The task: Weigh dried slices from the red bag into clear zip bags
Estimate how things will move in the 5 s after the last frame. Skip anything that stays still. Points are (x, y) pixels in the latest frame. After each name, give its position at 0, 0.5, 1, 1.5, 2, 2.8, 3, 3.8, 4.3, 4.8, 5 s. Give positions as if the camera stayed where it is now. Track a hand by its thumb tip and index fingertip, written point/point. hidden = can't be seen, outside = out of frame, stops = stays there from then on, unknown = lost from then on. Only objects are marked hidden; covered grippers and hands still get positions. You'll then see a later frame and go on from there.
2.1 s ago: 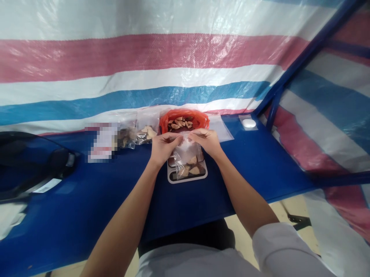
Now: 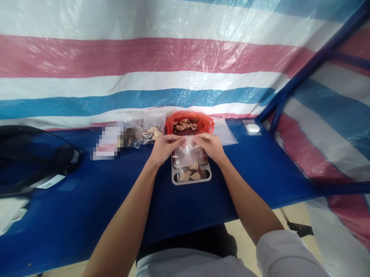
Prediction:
clear zip bag full of dried slices: (189, 162) (191, 160) (190, 159) (189, 158) (184, 145) (150, 126) (150, 128) (153, 128) stops
left hand: (186, 140)/(184, 142) (186, 140)/(183, 143) (183, 137)/(182, 139) (182, 135)/(181, 137) (169, 126)/(172, 129) (147, 139)/(154, 126) (134, 134)/(139, 122) (129, 145)/(136, 132) (132, 137)/(137, 130) (134, 130)/(138, 121) (136, 129)/(139, 120)
right hand: (193, 138)/(192, 141) (191, 139)/(191, 141) (194, 136)/(193, 137) (196, 134)/(194, 137) (189, 145)/(187, 139) (151, 123)/(150, 122) (147, 120)/(146, 119) (152, 137)/(142, 134) (152, 136)/(145, 135) (144, 130)/(145, 123) (145, 131)/(145, 124)

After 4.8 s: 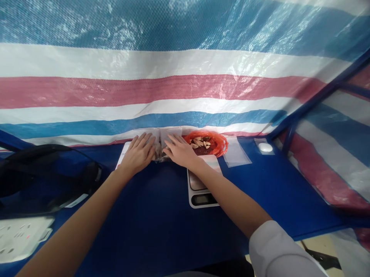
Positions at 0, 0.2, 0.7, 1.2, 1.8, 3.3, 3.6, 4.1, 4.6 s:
clear zip bag: (236, 152) (236, 152) (236, 152) (236, 152) (236, 152) (236, 154) (244, 158) (224, 166) (211, 159)
left hand: (155, 149)/(158, 139) (156, 147)/(159, 138) (158, 147)/(161, 139) (182, 171)/(184, 163) (184, 176)/(182, 163) (183, 174)/(182, 165) (186, 171)/(187, 164) (204, 149)/(207, 150) (203, 149)/(206, 149)
right hand: (164, 149)/(164, 141) (164, 150)/(164, 142) (181, 152)/(176, 146) (231, 167)/(225, 160) (231, 169)/(227, 161) (239, 153)/(236, 152) (250, 158)/(244, 157) (228, 161)/(221, 159) (219, 153)/(214, 150)

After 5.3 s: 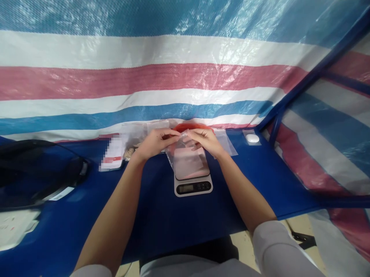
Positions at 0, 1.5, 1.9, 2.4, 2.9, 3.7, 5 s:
clear zip bag: (185, 155) (180, 157) (179, 157) (177, 156) (185, 155) (185, 156) (183, 151)
left hand: (181, 138)/(182, 137) (183, 134)/(182, 144) (185, 138)/(182, 144) (182, 141)/(177, 148) (186, 144)/(183, 136) (194, 150)/(188, 134) (191, 146)/(184, 132)
right hand: (187, 133)/(183, 135) (185, 139)/(184, 143) (183, 139)/(186, 146) (185, 143)/(186, 146) (193, 142)/(198, 147) (194, 140)/(194, 144) (199, 133)/(196, 132)

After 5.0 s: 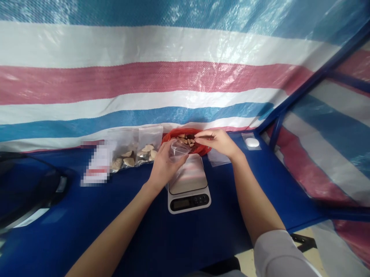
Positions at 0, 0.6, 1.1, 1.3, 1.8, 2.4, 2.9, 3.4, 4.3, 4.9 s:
clear zip bag: (177, 162) (178, 158) (179, 156) (179, 155) (177, 157) (179, 161) (178, 155) stops
dried slice: hidden hidden hidden (192, 142) (190, 141) (180, 148) hidden hidden hidden hidden
right hand: (196, 141)/(192, 139) (189, 144)/(190, 143) (191, 144)/(187, 142) (191, 144)/(186, 141) (190, 143)/(187, 139) (184, 148)/(177, 148) (195, 138)/(190, 135) (193, 137)/(186, 135) (188, 140)/(186, 137) (190, 137)/(187, 138)

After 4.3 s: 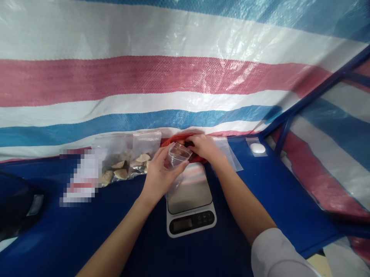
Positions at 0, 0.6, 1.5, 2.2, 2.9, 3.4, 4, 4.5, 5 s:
dried slice: hidden hidden hidden hidden hidden (187, 147) (188, 142) (178, 159) hidden
left hand: (187, 161)/(178, 144) (186, 161)/(178, 145) (192, 170)/(186, 146) (183, 158)/(173, 143) (180, 157)/(170, 142) (183, 158)/(174, 144) (183, 160)/(177, 145) (190, 168)/(184, 146) (189, 167)/(182, 145)

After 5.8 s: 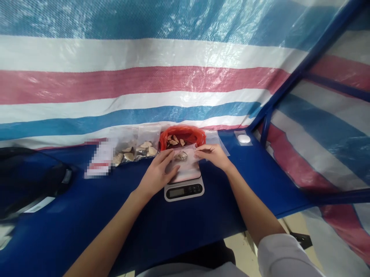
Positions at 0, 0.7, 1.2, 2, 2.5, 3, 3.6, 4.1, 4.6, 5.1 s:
clear zip bag: (184, 161) (183, 161) (183, 161) (183, 161) (183, 161) (185, 162) (186, 164) (183, 161) (177, 156) (165, 152)
left hand: (178, 166)/(178, 152) (163, 168)/(163, 158) (160, 177)/(157, 164) (160, 177)/(157, 164) (158, 175)/(157, 165) (173, 174)/(176, 162) (177, 170)/(179, 160) (180, 160)/(180, 149) (184, 154)/(177, 134) (170, 149)/(167, 141)
right hand: (195, 154)/(194, 153) (209, 156)/(207, 153) (208, 166)/(204, 157) (208, 167)/(204, 158) (208, 160)/(204, 154) (197, 154)/(197, 148) (195, 160)/(194, 153) (194, 156)/(191, 151) (181, 147)/(176, 144) (184, 139)/(180, 142)

